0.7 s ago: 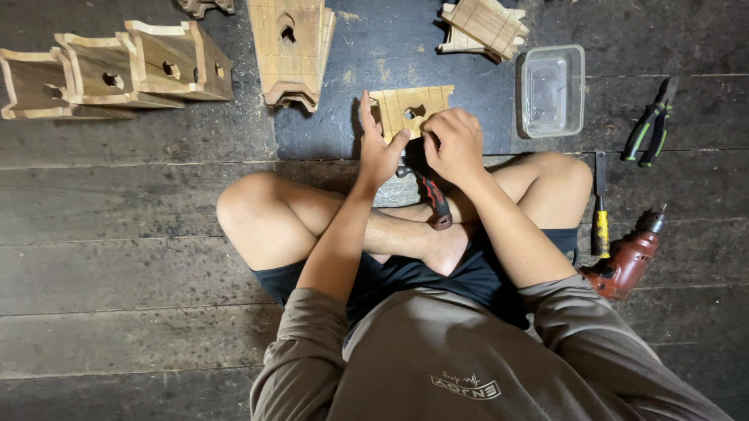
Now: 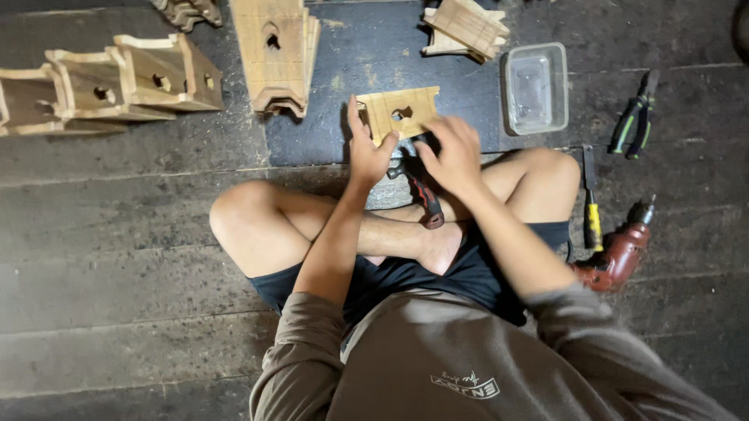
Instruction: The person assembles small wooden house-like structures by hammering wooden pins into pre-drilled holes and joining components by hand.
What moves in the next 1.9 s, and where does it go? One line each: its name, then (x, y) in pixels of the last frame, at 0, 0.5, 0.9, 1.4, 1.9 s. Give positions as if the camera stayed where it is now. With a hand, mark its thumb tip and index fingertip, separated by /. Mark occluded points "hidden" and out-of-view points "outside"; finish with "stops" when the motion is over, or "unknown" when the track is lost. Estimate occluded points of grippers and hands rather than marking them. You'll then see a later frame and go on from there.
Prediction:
claw hammer with red and black handle: (421, 189) (458, 163) (468, 146) (446, 146) (460, 137)
left hand: (396, 134)/(350, 95) (417, 131)/(412, 128) (412, 131)/(412, 131) (408, 134)/(410, 132) (415, 139)/(409, 123)
right hand: (418, 145)/(424, 128) (451, 179)/(466, 145) (458, 165)/(463, 144) (436, 161)/(440, 145) (442, 171)/(453, 131)

